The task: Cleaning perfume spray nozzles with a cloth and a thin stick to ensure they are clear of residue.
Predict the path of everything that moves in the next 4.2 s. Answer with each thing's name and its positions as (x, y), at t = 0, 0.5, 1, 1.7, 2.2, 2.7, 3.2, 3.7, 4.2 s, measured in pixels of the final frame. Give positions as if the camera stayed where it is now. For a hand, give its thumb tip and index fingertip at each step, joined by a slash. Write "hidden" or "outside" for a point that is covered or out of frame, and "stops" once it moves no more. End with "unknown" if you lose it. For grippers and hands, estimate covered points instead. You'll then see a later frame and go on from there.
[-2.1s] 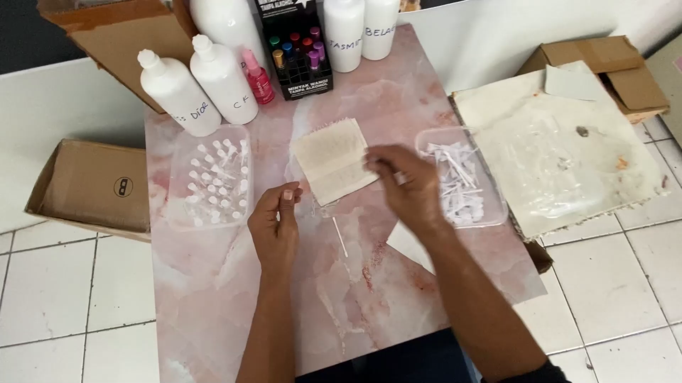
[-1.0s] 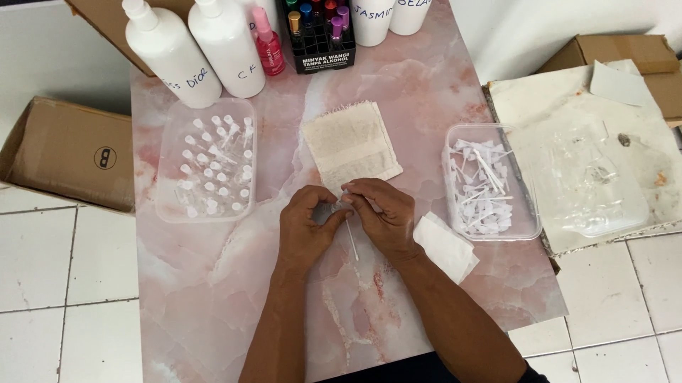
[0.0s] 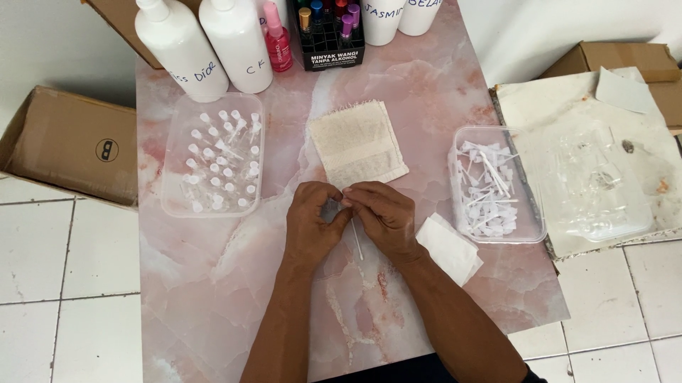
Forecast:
left hand: (352, 205)/(343, 202) (350, 204)/(342, 203) (347, 203)/(341, 202) (346, 204)/(340, 201) (346, 204)/(340, 201) (348, 206)/(342, 200) (345, 200)/(344, 187) stops
right hand: (347, 196)/(343, 192) (346, 197)/(343, 194) (345, 198)/(342, 196) (345, 199)/(341, 196) (345, 200)/(340, 198) (347, 198)/(343, 197) (358, 188)/(352, 184) (358, 186)/(353, 195) (359, 183)/(356, 183)

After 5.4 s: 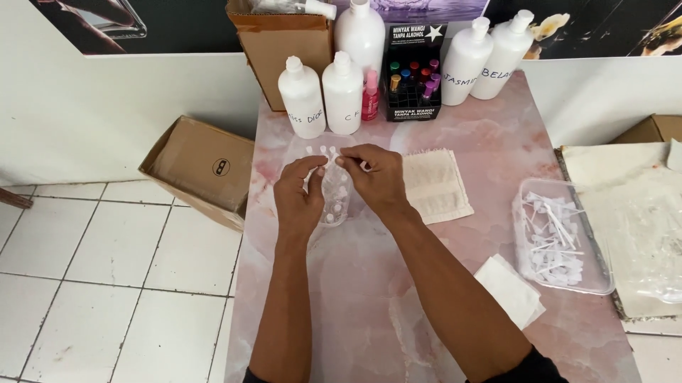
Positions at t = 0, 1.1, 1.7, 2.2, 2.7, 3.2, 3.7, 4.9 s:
small clear vial: (328, 164) (341, 170) hidden hidden hidden hidden hidden hidden
small clear vial: hidden hidden hidden hidden hidden hidden (639, 220) (409, 196)
left hand: (319, 169)/(326, 161) (336, 177)/(333, 169) (425, 190)/(430, 182) (634, 227)/(636, 224) (627, 238)/(630, 231) (632, 237)/(630, 235) (632, 235)/(652, 206) (409, 200)/(409, 186)
right hand: (342, 155)/(338, 152) (344, 159)/(344, 156) (435, 186)/(428, 185) (673, 237)/(677, 230) (652, 253)/(655, 237) (641, 245)/(653, 230) (630, 232)/(634, 215) (448, 183)/(446, 175)

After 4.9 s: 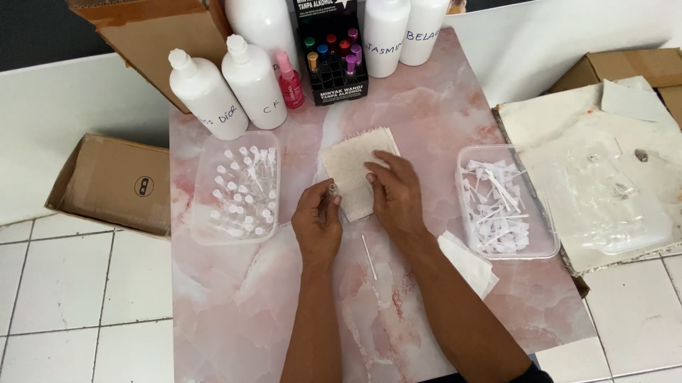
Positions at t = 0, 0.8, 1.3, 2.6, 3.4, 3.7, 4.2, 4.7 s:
beige cloth: (359, 170) (363, 172) (361, 203) (355, 191) (349, 192) (352, 200) (350, 200) (356, 202)
left hand: (335, 196)/(332, 181) (341, 196)/(333, 182) (355, 199)/(359, 186) (349, 194)/(345, 174) (338, 191)/(335, 176) (344, 187)/(341, 174) (347, 186)/(340, 172) (354, 195)/(351, 176)
right hand: (370, 171)/(367, 163) (374, 174)/(365, 174) (361, 183)/(356, 180) (356, 182)/(351, 178) (356, 193)/(350, 183) (361, 188)/(356, 184) (354, 187)/(349, 178) (361, 179)/(365, 165)

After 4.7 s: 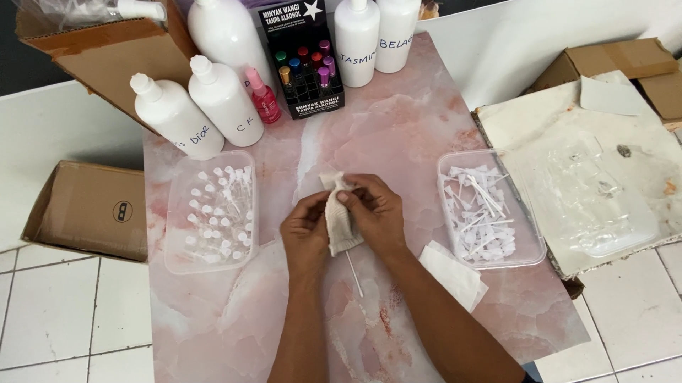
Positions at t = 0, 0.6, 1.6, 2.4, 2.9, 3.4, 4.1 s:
left hand: (334, 208)/(330, 189) (319, 202)/(318, 196) (320, 202)/(321, 200) (329, 202)/(329, 185) (332, 208)/(332, 194) (316, 203)/(318, 196) (341, 208)/(337, 202)
right hand: (340, 192)/(343, 177) (336, 199)/(334, 191) (328, 210)/(318, 194) (338, 203)/(333, 192) (344, 191)/(337, 190) (338, 198)/(330, 197) (342, 199)/(342, 189)

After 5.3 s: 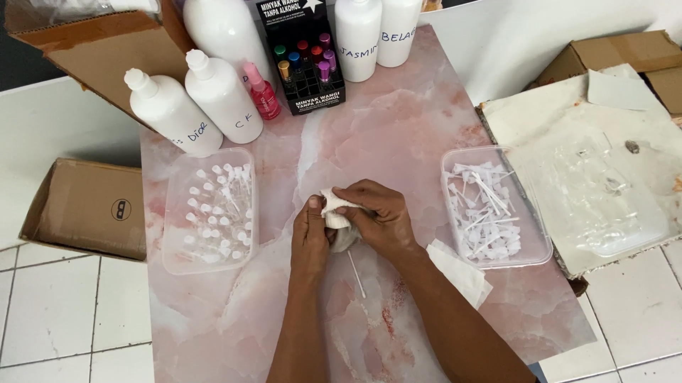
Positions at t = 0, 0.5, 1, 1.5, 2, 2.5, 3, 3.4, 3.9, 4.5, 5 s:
beige cloth: (339, 215) (344, 209) (342, 215) (332, 214) (328, 205) (341, 212) (331, 210) (334, 209) (338, 209) (356, 203) (346, 196)
small clear vial: hidden hidden (326, 199) hidden hidden hidden (312, 198) hidden hidden hidden hidden
left hand: (311, 197)/(337, 221) (328, 205)/(335, 205) (321, 204)/(322, 194) (325, 198)/(325, 193) (326, 203)/(325, 195) (330, 205)/(325, 188) (313, 200)/(301, 184) (333, 205)/(329, 189) (331, 204)/(330, 193) (349, 216)/(345, 205) (344, 212)/(336, 190)
right hand: (335, 207)/(331, 193) (341, 202)/(335, 188) (338, 207)/(335, 193) (331, 209)/(327, 193) (337, 207)/(327, 195) (336, 205)/(330, 198) (331, 208)/(327, 194) (333, 201)/(332, 191) (340, 196)/(335, 196) (352, 187)/(347, 194) (343, 191)/(354, 172)

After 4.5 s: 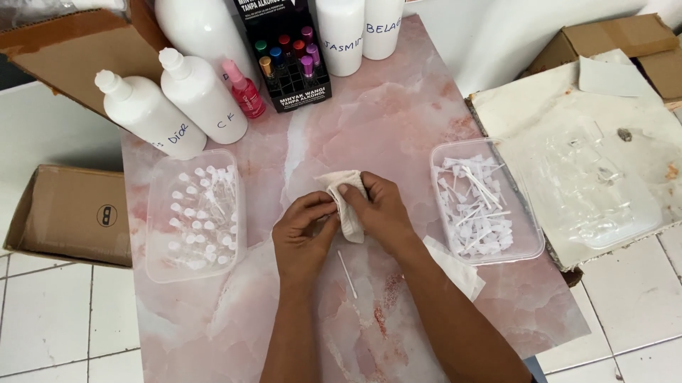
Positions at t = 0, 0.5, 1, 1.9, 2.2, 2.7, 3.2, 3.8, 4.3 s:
beige cloth: (347, 202) (335, 196) (315, 202) (314, 211) (332, 207) (328, 220) (339, 180) stops
thin white stick: (347, 274) (347, 274) (347, 274) (347, 274) (347, 274) (347, 274) (347, 274) (344, 229) (342, 188)
small clear vial: hidden hidden hidden hidden hidden (309, 205) (286, 199) (304, 199) (311, 201)
left hand: (341, 215)/(337, 204) (336, 211)/(326, 189) (320, 204)/(305, 200) (316, 202)/(314, 194) (324, 203)/(324, 192) (313, 206)/(311, 193) (286, 198)/(284, 181) (301, 197)/(300, 187) (309, 202)/(308, 191)
right hand: (343, 185)/(339, 193) (334, 189)/(345, 170) (323, 203)/(318, 190) (316, 207)/(313, 190) (328, 193)/(321, 183) (320, 203)/(321, 188) (331, 227)/(353, 230) (348, 212)/(343, 206) (364, 172)/(366, 168)

